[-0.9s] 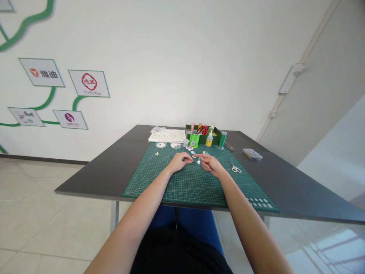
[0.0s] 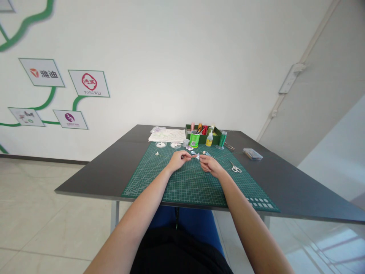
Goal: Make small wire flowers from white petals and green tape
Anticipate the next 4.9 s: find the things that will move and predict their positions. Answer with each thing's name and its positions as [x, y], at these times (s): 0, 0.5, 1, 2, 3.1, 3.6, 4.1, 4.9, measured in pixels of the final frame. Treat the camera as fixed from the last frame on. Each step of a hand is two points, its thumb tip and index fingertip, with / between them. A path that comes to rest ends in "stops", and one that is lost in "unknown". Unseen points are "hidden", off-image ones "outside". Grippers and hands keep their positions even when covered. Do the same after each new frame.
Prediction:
white petal flower on wire stem: [197, 157] [196, 155] [195, 153] [191, 149] [185, 144] [181, 143] [184, 145] [190, 148]
left hand: [191, 159]/[192, 158] [191, 158]/[191, 157] [191, 157]/[192, 156] [187, 153]/[188, 151] [181, 150]/[182, 147] [177, 148]/[179, 146] [180, 149]/[181, 147] [185, 153]/[188, 151]
right hand: [198, 159]/[194, 158] [198, 160]/[195, 159] [197, 162]/[191, 160] [199, 157]/[193, 156] [199, 157]/[197, 158] [202, 156]/[200, 158] [206, 156]/[206, 151] [196, 158]/[191, 158]

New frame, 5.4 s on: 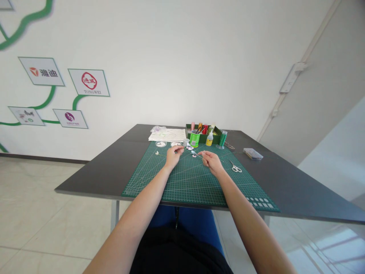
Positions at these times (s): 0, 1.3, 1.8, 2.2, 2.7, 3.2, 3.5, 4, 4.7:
white petal flower on wire stem: [187, 145] [182, 142] [180, 141] [179, 140] [181, 141] [186, 143] [187, 144] [188, 145] [189, 141]
thin green thread: hidden [215, 155] [219, 157] [225, 159] [229, 158] [218, 158] [218, 158] [218, 158] [216, 155]
left hand: [183, 150]/[185, 148] [179, 147]/[180, 145] [177, 147]/[177, 144] [176, 146]/[177, 143] [178, 146]/[178, 143] [181, 148]/[183, 146] [183, 149]/[185, 147] [184, 150]/[186, 147] [186, 144]/[188, 143]
right hand: [201, 153]/[199, 154] [216, 148]/[215, 150] [224, 151]/[223, 152] [231, 148]/[231, 149] [253, 154]/[252, 150] [189, 151]/[189, 144] [183, 154]/[183, 148] [186, 153]/[184, 152] [190, 147]/[187, 147]

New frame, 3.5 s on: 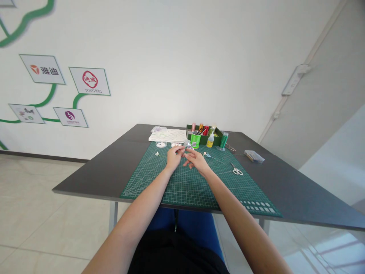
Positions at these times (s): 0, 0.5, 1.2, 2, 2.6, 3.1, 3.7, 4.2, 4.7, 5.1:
white petal flower on wire stem: [188, 145] [189, 146] [190, 143] [192, 147] [188, 148] [190, 150] [191, 150] [192, 152] [194, 155] [198, 159]
thin green thread: [220, 161] [219, 160] [217, 158] [216, 152] [210, 152] [215, 154] [217, 154] [215, 155] [218, 149] hidden
left hand: [183, 151]/[186, 148] [184, 151]/[186, 149] [187, 146]/[189, 144] [186, 150]/[188, 150] [183, 151]/[186, 150] [184, 152]/[186, 152] [185, 153]/[188, 153] [185, 154]/[188, 155] [187, 158]/[189, 160] [191, 161]/[193, 162]
right hand: [184, 155]/[184, 150] [187, 155]/[185, 153] [191, 148]/[188, 148] [188, 157]/[184, 157] [188, 157]/[182, 154] [190, 159]/[184, 155] [190, 160]/[184, 159] [190, 155]/[187, 158] [194, 154]/[189, 157] [196, 149]/[191, 152]

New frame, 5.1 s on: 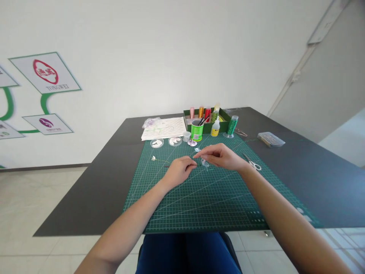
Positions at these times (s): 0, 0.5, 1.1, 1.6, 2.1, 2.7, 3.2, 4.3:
white petal flower on wire stem: [204, 163] [210, 167] [206, 160] [206, 160] [204, 155] [199, 150] [194, 146] [193, 144]
left hand: [196, 166]/[198, 167] [201, 169]/[203, 170] [197, 163]/[198, 163] [197, 163]/[199, 163] [196, 160]/[196, 158] [192, 156]/[194, 154] [189, 154]/[191, 151] [188, 153]/[189, 149]
right hand: [202, 156]/[194, 158] [203, 148]/[197, 146] [203, 154]/[198, 152] [206, 152]/[202, 146] [209, 151]/[204, 147] [210, 151]/[205, 147] [212, 149]/[207, 145] [221, 146]/[216, 143]

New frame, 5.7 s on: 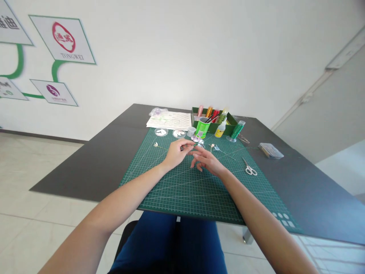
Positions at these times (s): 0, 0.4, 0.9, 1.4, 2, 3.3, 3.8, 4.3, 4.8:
white petal flower on wire stem: [199, 142] [198, 141] [196, 139] [197, 139] [196, 139] [197, 152] [200, 154] [201, 156] [204, 160]
left hand: [194, 147]/[196, 145] [193, 147]/[195, 145] [191, 145]/[193, 143] [192, 146]/[193, 143] [190, 146]/[192, 143] [189, 153]/[192, 153] [191, 154]/[194, 155] [192, 156]/[196, 156] [195, 160]/[198, 161]
right hand: [194, 155]/[189, 148] [196, 152]/[191, 152] [198, 150]/[191, 149] [197, 151]/[191, 148] [196, 153]/[189, 150] [199, 151]/[193, 150] [204, 148]/[197, 146] [208, 146]/[201, 142] [211, 144]/[204, 140]

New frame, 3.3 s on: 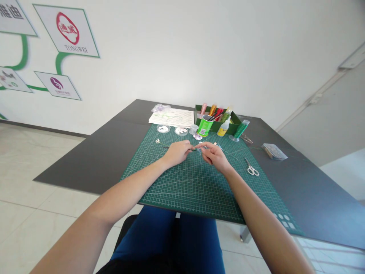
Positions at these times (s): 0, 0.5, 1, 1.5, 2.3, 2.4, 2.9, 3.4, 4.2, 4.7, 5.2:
white petal flower on wire stem: [199, 149] [202, 151] [203, 154] [205, 158] [208, 154] [209, 154] [207, 147] [205, 142] [205, 141] [203, 140] [201, 135]
left hand: [191, 150]/[194, 151] [192, 152]/[196, 153] [194, 153]/[197, 154] [197, 157]/[200, 159] [200, 155]/[201, 157] [200, 156]/[201, 156] [198, 150]/[199, 150] [196, 146]/[197, 146] [197, 145]/[200, 143] [196, 144]/[199, 143] [194, 142]/[196, 141]
right hand: [201, 149]/[195, 148] [206, 146]/[199, 144] [211, 144]/[203, 140] [213, 142]/[206, 138] [208, 145]/[203, 143] [208, 145]/[203, 143] [206, 148]/[202, 146] [205, 148]/[201, 148] [203, 150]/[199, 149] stops

